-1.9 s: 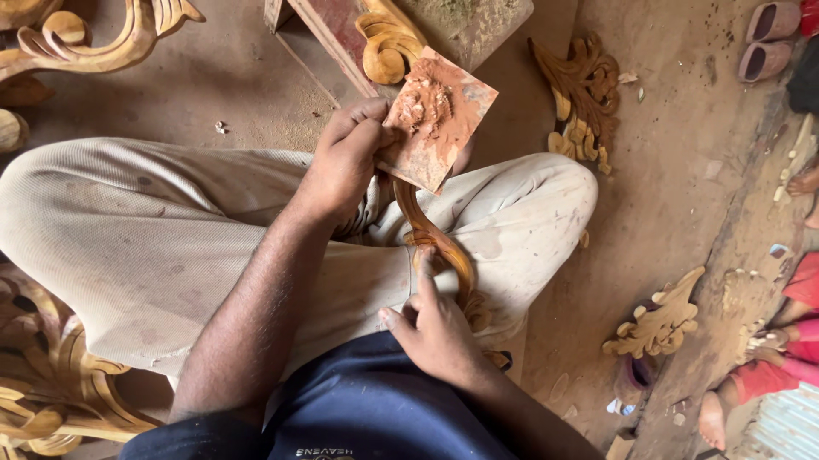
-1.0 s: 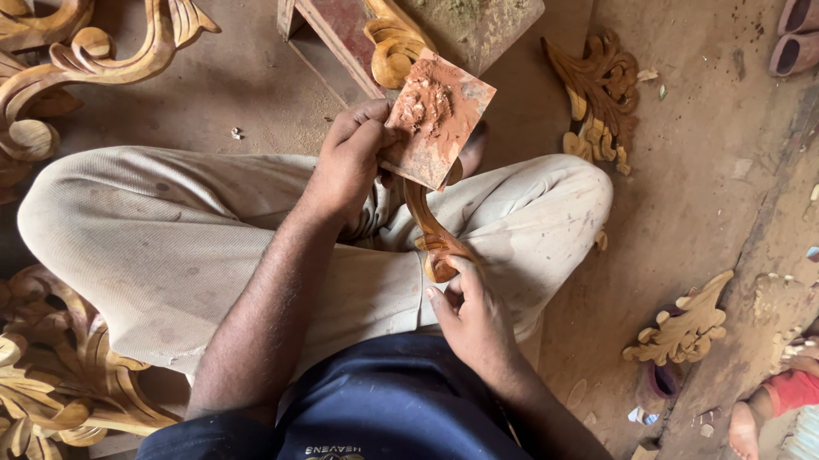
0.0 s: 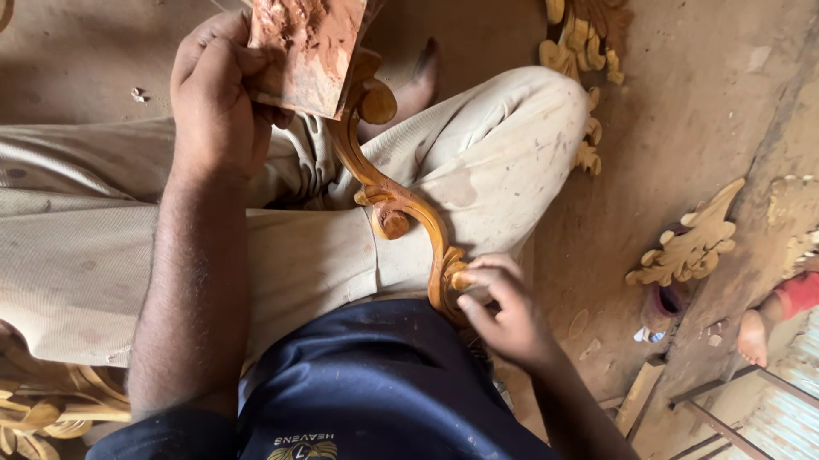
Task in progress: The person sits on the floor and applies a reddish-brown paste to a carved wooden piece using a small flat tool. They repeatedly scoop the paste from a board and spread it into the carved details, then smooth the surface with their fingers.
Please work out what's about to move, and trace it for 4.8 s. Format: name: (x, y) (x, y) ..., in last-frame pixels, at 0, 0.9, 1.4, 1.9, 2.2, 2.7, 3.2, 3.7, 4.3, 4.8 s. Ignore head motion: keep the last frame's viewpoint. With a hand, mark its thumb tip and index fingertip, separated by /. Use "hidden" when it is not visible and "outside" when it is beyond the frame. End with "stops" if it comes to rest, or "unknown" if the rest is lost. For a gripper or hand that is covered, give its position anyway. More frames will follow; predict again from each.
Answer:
square board with reddish-brown paste: (307, 51) (327, 38) (417, 168) (409, 145) (364, 83) (370, 75) (374, 86) (423, 177) (425, 192) (406, 133)
long carved wooden scroll piece: (351, 153) (344, 154) (338, 89) (338, 89) (368, 180) (356, 169) (358, 176) (336, 103) (336, 103) (419, 208)
left hand: (248, 53)/(263, 65) (261, 40)/(288, 57) (374, 150)/(386, 170) (352, 116)/(374, 137) (298, 84)/(299, 99) (303, 77)/(302, 94) (310, 92)/(335, 103) (375, 153)/(392, 173) (382, 166)/(409, 181) (354, 123)/(361, 143)
right hand: (464, 295)/(467, 273) (445, 305)/(439, 271) (438, 210)/(455, 165) (434, 235)/(461, 220) (441, 315)/(455, 277) (439, 300)/(442, 266) (441, 303)/(445, 268) (454, 232)/(479, 192) (452, 240)/(485, 217) (454, 303)/(451, 271)

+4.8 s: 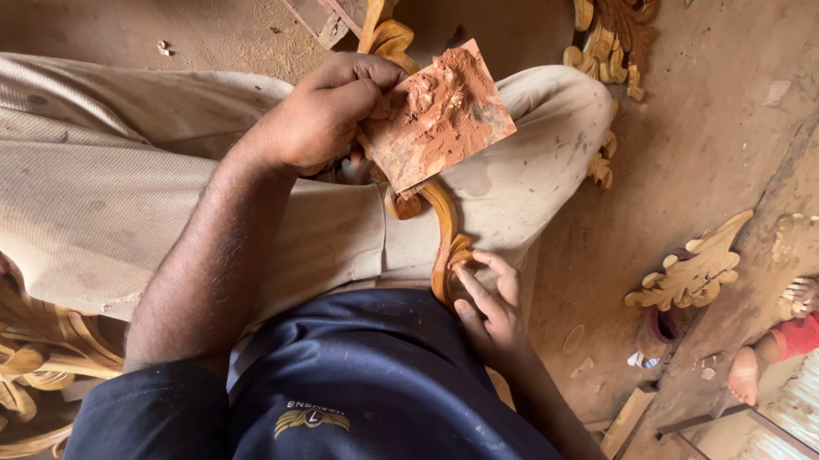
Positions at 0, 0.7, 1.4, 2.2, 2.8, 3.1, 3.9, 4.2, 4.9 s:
square board with reddish-brown paste: (439, 115) (434, 113) (434, 110) (429, 104) stops
long carved wooden scroll piece: (435, 198) (429, 198) (429, 191) (423, 188) (421, 187) (422, 186) (421, 187) (422, 190) (416, 195)
left hand: (389, 98)/(393, 120) (381, 97)/(406, 112) (383, 93)/(390, 115) (377, 94)/(385, 113) (373, 94)/(404, 104) (375, 95)/(398, 108) stops
right hand: (457, 299)/(458, 267) (447, 293)/(450, 262) (435, 315)/(450, 269) (431, 317)/(452, 261) (443, 323)/(454, 276) (435, 321)/(452, 269) (434, 320)/(445, 273) (436, 319)/(452, 277) (445, 303)/(443, 263)

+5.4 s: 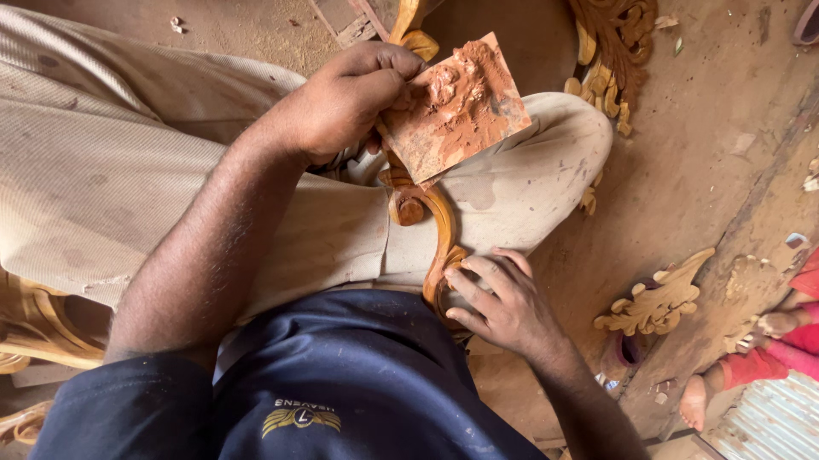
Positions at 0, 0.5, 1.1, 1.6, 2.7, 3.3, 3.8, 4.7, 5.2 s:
square board with reddish-brown paste: (454, 109) (452, 107) (454, 107) (452, 105) (456, 100) (454, 176) (417, 57) (409, 38) outside
long carved wooden scroll piece: (430, 198) (428, 194) (431, 196) (428, 193) (435, 189) (435, 189) (408, 139) (399, 120) (439, 110)
left hand: (401, 90)/(420, 108) (401, 92)/(419, 108) (404, 91)/(411, 110) (401, 90)/(411, 108) (402, 81)/(415, 106) (418, 147)/(430, 169) (371, 34)/(365, 62) (366, 21)/(380, 38) (345, 4)/outside
right hand: (448, 311)/(450, 273) (446, 311)/(447, 270) (445, 311)/(463, 268) (427, 321)/(444, 275) (473, 284)/(491, 265) (461, 214)/(478, 188) (488, 312)/(494, 302) (448, 326)/(466, 303) (509, 328)/(568, 313)

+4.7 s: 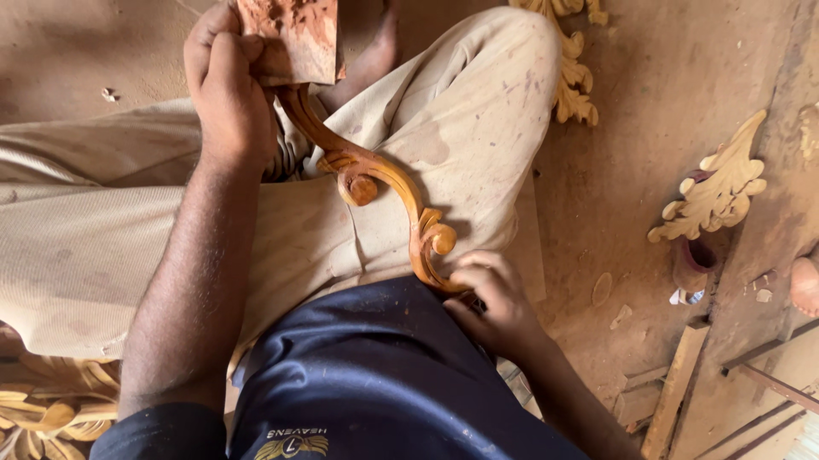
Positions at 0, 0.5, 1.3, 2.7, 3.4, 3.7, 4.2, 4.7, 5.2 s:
square board with reddish-brown paste: (292, 36) (246, 3) outside outside outside (165, 71) (172, 94) (180, 83) (186, 76)
long carved wooden scroll piece: (305, 121) (322, 100) (337, 50) (363, 38) (262, 74) (283, 65) (260, 77) (237, 57) (234, 41)
left hand: (244, 38)/(261, 48) (202, 32)/(234, 5) (106, 24)/(143, 3) outside outside/(10, 39) (181, 124)/(174, 86) (214, 130)/(202, 95) (222, 114)/(213, 90) (230, 108)/(221, 85)
right hand: (449, 303)/(458, 276) (517, 288)/(574, 254) (590, 253)/(683, 240) (601, 198)/(645, 183) (513, 220)/(532, 187) (338, 52)/outside (263, 56)/outside (208, 56)/outside (205, 68)/outside

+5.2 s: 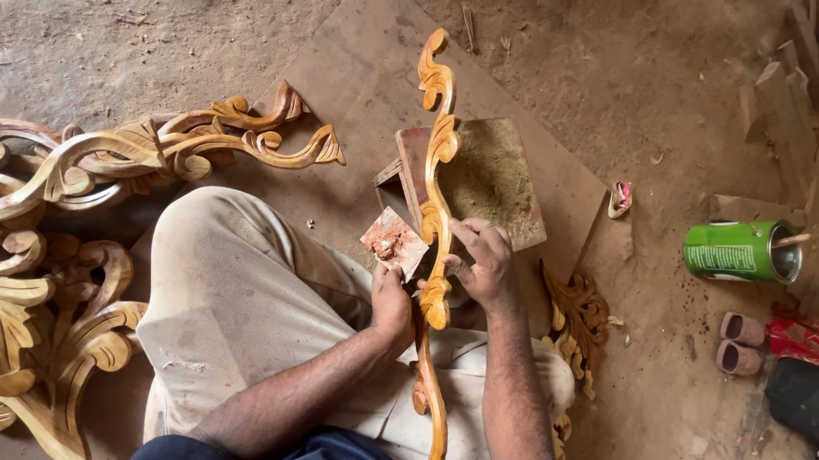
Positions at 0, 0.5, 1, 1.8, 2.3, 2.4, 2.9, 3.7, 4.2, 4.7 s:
long carved wooden scroll piece: (442, 253) (442, 251) (445, 251) (458, 250) stops
right hand: (444, 260)/(455, 226) (441, 260)/(454, 231) (442, 258)/(454, 236) (459, 253)/(475, 226) (460, 255)/(467, 234) (460, 260)/(466, 241) (452, 264)/(477, 228) (447, 267)/(469, 227) (450, 265)/(469, 242) (451, 266)/(467, 225)

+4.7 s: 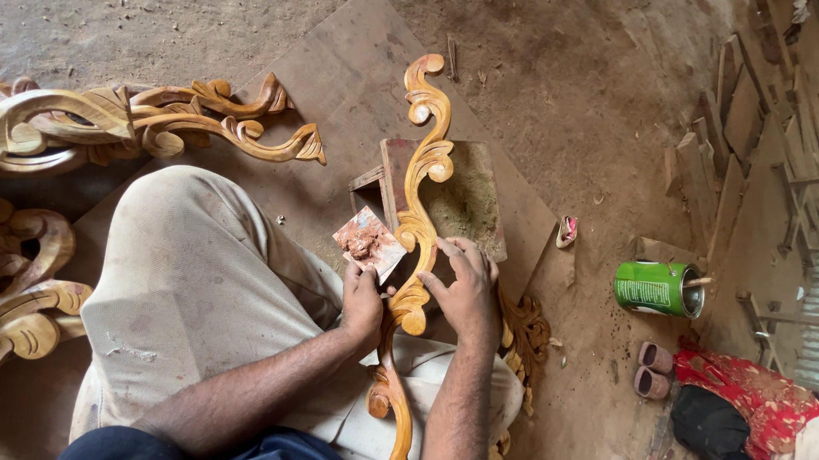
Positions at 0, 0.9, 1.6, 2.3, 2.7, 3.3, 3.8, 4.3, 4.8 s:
square board with reddish-brown paste: (369, 243) (369, 242) (369, 243) (339, 209) stops
left hand: (373, 269)/(378, 258) (374, 269)/(378, 258) (373, 271)/(377, 259) (345, 237)/(349, 228) (347, 237)/(352, 229) (348, 234)/(351, 227) stops
right hand: (419, 277)/(440, 238) (423, 278)/(444, 252) (427, 277)/(451, 252) (396, 266)/(408, 239) (398, 263)/(410, 238) (401, 273)/(409, 257) (395, 278)/(405, 263) (419, 271)/(438, 248) (420, 275)/(476, 248)

